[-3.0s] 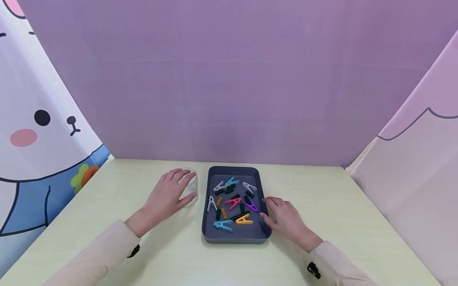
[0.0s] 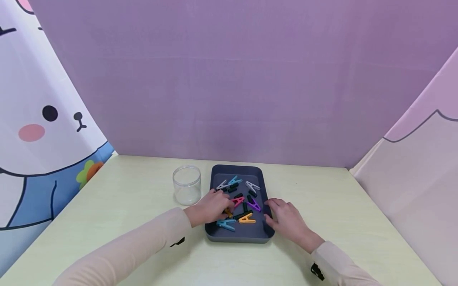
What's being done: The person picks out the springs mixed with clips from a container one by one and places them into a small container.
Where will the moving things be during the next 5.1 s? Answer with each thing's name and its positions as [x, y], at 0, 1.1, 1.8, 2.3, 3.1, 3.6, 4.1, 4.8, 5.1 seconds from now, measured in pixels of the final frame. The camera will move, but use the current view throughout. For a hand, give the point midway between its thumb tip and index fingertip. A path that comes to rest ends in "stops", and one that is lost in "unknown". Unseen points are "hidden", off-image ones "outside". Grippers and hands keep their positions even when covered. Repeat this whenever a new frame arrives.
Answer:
yellow spring: [228, 212] [223, 194] [196, 171] [189, 174] hidden hidden hidden hidden hidden
left hand: [229, 216] [221, 197] [194, 173] [187, 175] [190, 172] [202, 176] [215, 194] [220, 210] [221, 213]

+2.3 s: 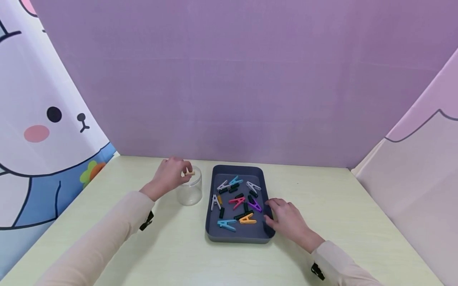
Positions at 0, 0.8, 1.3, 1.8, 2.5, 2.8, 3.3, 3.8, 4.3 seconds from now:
left hand: [189, 175] [191, 172] [203, 177] [216, 194] [221, 210] [222, 213] [222, 213] stops

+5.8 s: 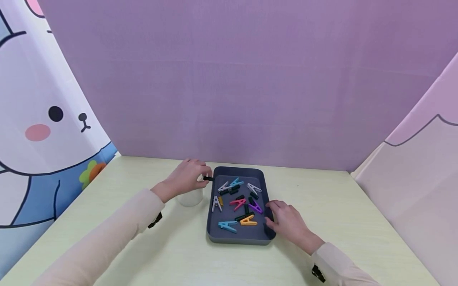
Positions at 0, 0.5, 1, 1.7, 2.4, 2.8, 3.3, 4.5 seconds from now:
black spring: [208, 179] [194, 173] [189, 175] [197, 195] [197, 195] [197, 195] hidden hidden
left hand: [208, 181] [193, 175] [188, 177] [188, 177] [194, 175] [207, 180] [219, 191] [223, 202]

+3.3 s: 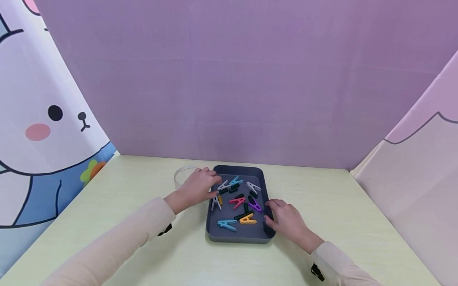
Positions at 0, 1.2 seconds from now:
left hand: [218, 190] [223, 201]

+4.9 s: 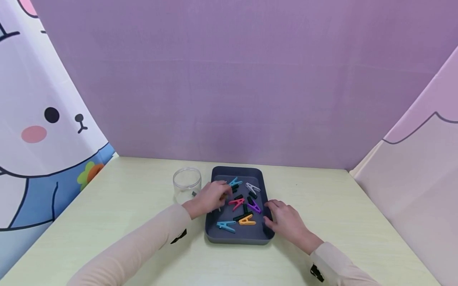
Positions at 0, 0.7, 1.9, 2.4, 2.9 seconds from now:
yellow spring: [223, 196] [218, 182] [188, 172] [186, 175] hidden
left hand: [227, 198] [223, 184] [191, 172] [190, 174] unknown

